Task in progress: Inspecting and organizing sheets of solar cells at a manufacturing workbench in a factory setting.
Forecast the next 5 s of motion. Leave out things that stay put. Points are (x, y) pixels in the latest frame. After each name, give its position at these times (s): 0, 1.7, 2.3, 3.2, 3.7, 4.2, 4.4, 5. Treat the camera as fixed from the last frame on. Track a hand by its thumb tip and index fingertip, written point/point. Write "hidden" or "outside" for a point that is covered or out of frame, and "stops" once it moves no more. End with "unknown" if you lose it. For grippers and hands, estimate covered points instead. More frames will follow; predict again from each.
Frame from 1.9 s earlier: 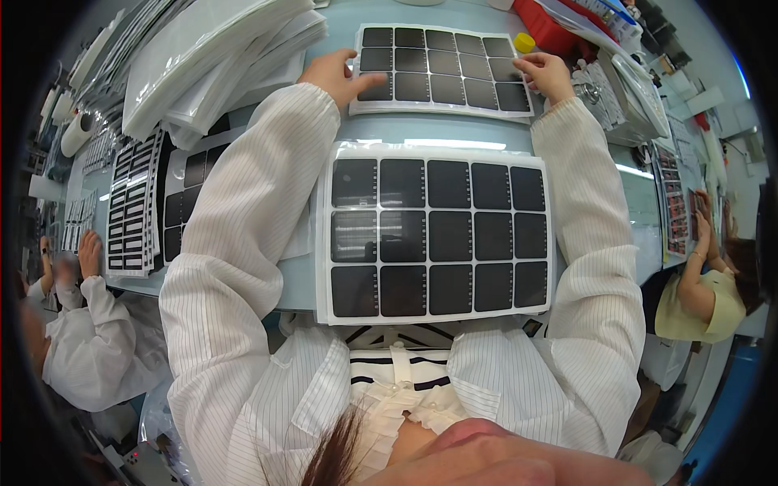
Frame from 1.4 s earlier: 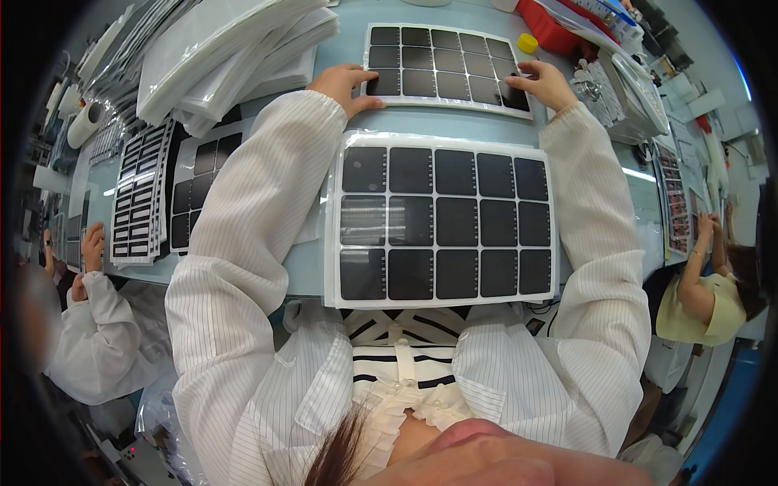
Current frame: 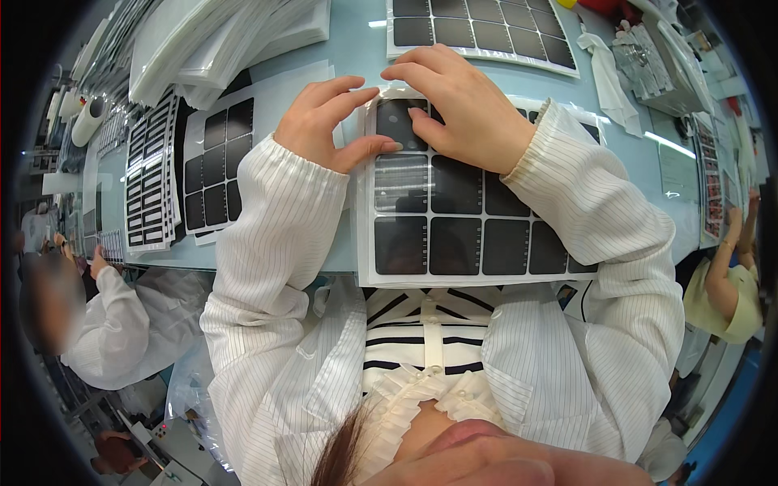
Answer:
white sheet of black square cells: (501, 198) (501, 198) (501, 198) (513, 184) (506, 193) stops
left hand: (380, 143)/(371, 95) (343, 88)/(325, 114) (334, 120)/(334, 141) (368, 185)/(355, 192) (343, 192)/(328, 200) stops
right hand: (422, 106)/(396, 76) (753, 315)/(752, 312) (663, 197)/(682, 181) (621, 199)/(624, 212) (641, 221)/(641, 233) (655, 225)/(650, 234) stops

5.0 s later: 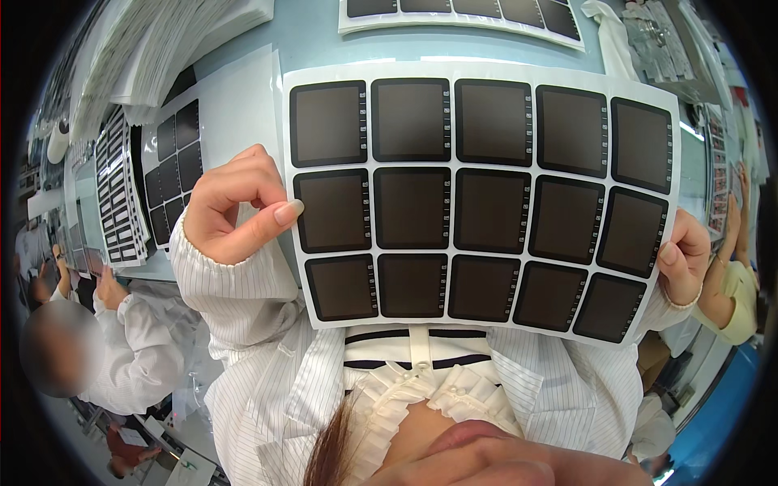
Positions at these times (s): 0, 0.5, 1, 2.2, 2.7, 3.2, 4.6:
white sheet of black square cells: (490, 211) (484, 212) (484, 209) (478, 188) (463, 179) stops
left hand: (291, 212)/(275, 220) (288, 216)/(272, 224) (284, 215)/(269, 223) (259, 189)/(241, 206) (221, 194)/(220, 215) (274, 189)/(256, 203) (275, 192)/(259, 204)
right hand: (665, 249)/(658, 254) (660, 245)/(651, 247) (652, 246)/(648, 249) (647, 210)/(638, 229) (633, 202)/(628, 219) (604, 186)/(602, 193) (590, 186)/(598, 175)

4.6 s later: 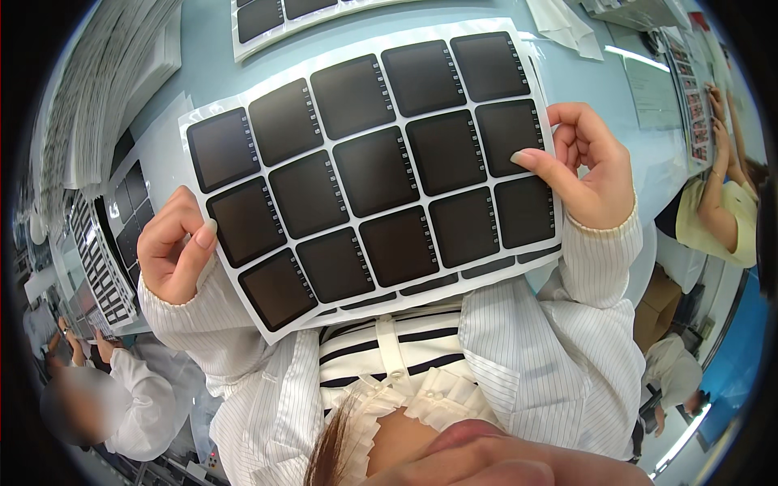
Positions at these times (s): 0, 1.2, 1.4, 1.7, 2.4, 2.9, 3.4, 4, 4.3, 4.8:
white sheet of black square cells: (376, 174) (380, 180) (380, 180) (380, 180) (386, 180) (385, 182) (384, 183) (392, 182) (395, 163) (383, 161)
left hand: (208, 234)/(200, 247) (205, 236)/(199, 252) (205, 235)/(198, 252) (205, 237)/(198, 253) (208, 237)/(199, 252) (218, 250)/(207, 262) (206, 239)/(201, 258) (214, 231)/(218, 253) (209, 217)/(217, 245) (194, 215)/(206, 241)
right hand: (537, 143)/(546, 129) (542, 171)/(539, 122) (541, 173)/(540, 124) (542, 176)/(541, 124) (568, 196)/(552, 120) (567, 144)/(564, 164) (602, 133)/(596, 161) (643, 132)/(633, 159) (638, 96)/(627, 115) (623, 87)/(607, 102)

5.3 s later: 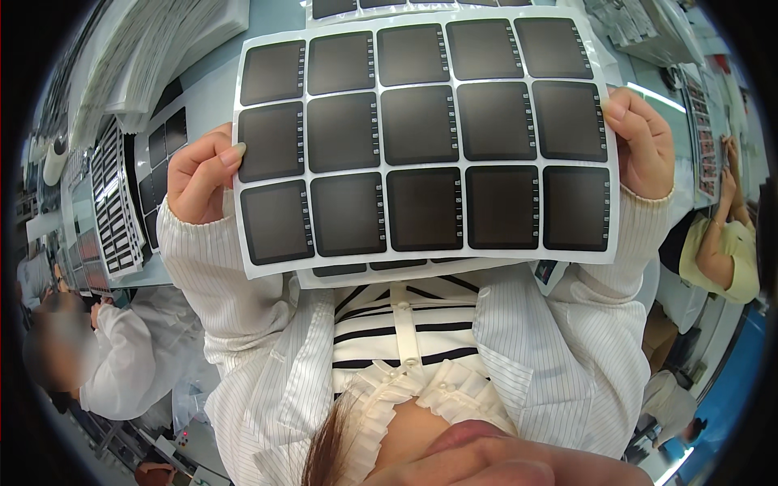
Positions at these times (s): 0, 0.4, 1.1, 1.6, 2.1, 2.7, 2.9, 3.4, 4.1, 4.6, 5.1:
white sheet of black square cells: (419, 124) (425, 65) (425, 19) (405, 93) (405, 114) outside outside stops
left hand: (230, 157)/(230, 182) (234, 139)/(232, 150) (181, 128)/(183, 128) (187, 134)/(192, 158) (215, 132)/(215, 158) outside outside outside (309, 132)/(287, 70) (308, 127)/(286, 80) (278, 81)/(277, 96)
right hand: (614, 106)/(605, 122) (629, 96)/(617, 87) (668, 89)/(662, 65) (659, 83)/(639, 80) (625, 85)/(606, 95) outside outside outside (377, 46)/(371, 19) (335, 71)/(310, 57) (333, 83)/(333, 81)

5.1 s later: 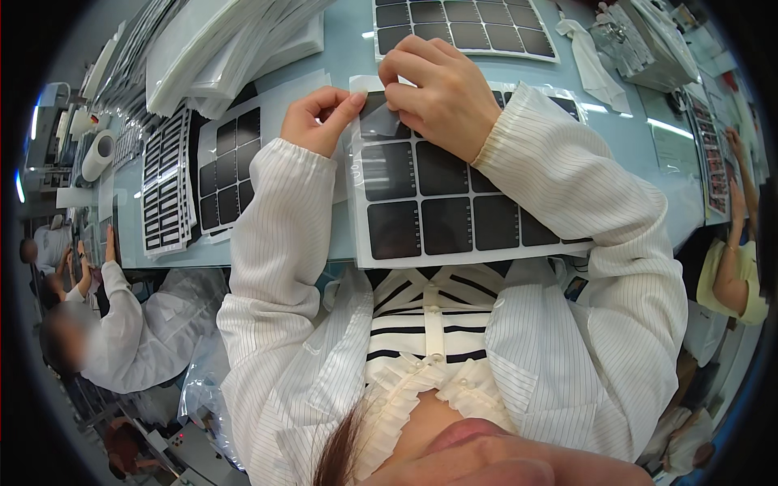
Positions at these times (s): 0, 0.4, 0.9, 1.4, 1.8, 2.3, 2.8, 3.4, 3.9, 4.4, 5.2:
white sheet of black square cells: (486, 174) (486, 174) (486, 174) (486, 174) (486, 174) (498, 169) (488, 180) (478, 195) (488, 202) (495, 204) (493, 184)
clear protective plastic film: (484, 174) (484, 193) (670, 329) (640, 220) hidden hidden hidden hidden hidden hidden hidden
left hand: (353, 95)/(347, 109) (355, 102)/(349, 116) (347, 104)/(334, 121) (331, 102)/(322, 123) (321, 104)/(316, 129) (357, 160)/(339, 171) (347, 158)/(330, 172) (330, 173)/(318, 185) (336, 173)/(326, 184) (337, 172)/(329, 187) (330, 155)/(327, 178)
right hand: (400, 101)/(403, 98) (560, 207)/(555, 201) unknown

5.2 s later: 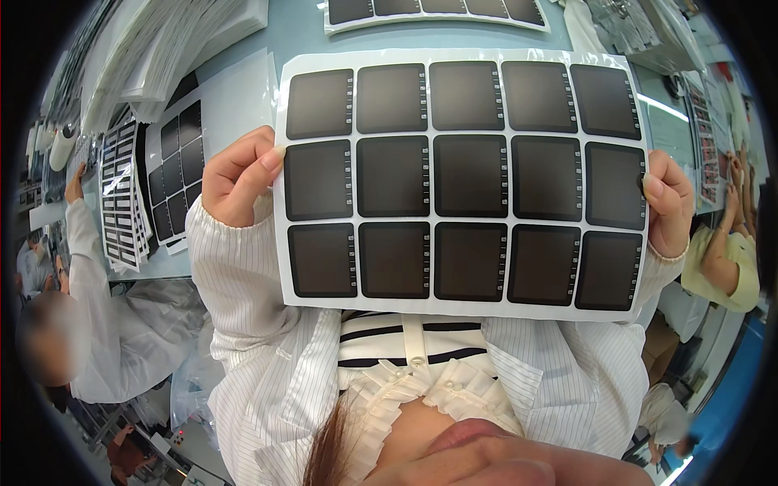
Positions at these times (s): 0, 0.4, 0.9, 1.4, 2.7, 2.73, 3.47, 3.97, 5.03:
white sheet of black square cells: (470, 176) (449, 172) (430, 143) (442, 132) (478, 128) (475, 123) (469, 29) (467, 20) outside
left hand: (274, 155)/(274, 180) (262, 154)/(263, 179) (248, 138)/(262, 154) (257, 133)/(264, 150) (268, 135)/(275, 157) (264, 133)/(271, 153) (203, 66)/(210, 73) outside/(311, 4) (320, 67)/(312, 60)
right hand: (653, 177)/(649, 199) (636, 175)/(635, 197) (628, 139)/(617, 155) (622, 115)/(619, 137) (650, 121)/(648, 140) (649, 121)/(645, 138) (671, 96)/(661, 94) (607, 6)/(603, 19) outside

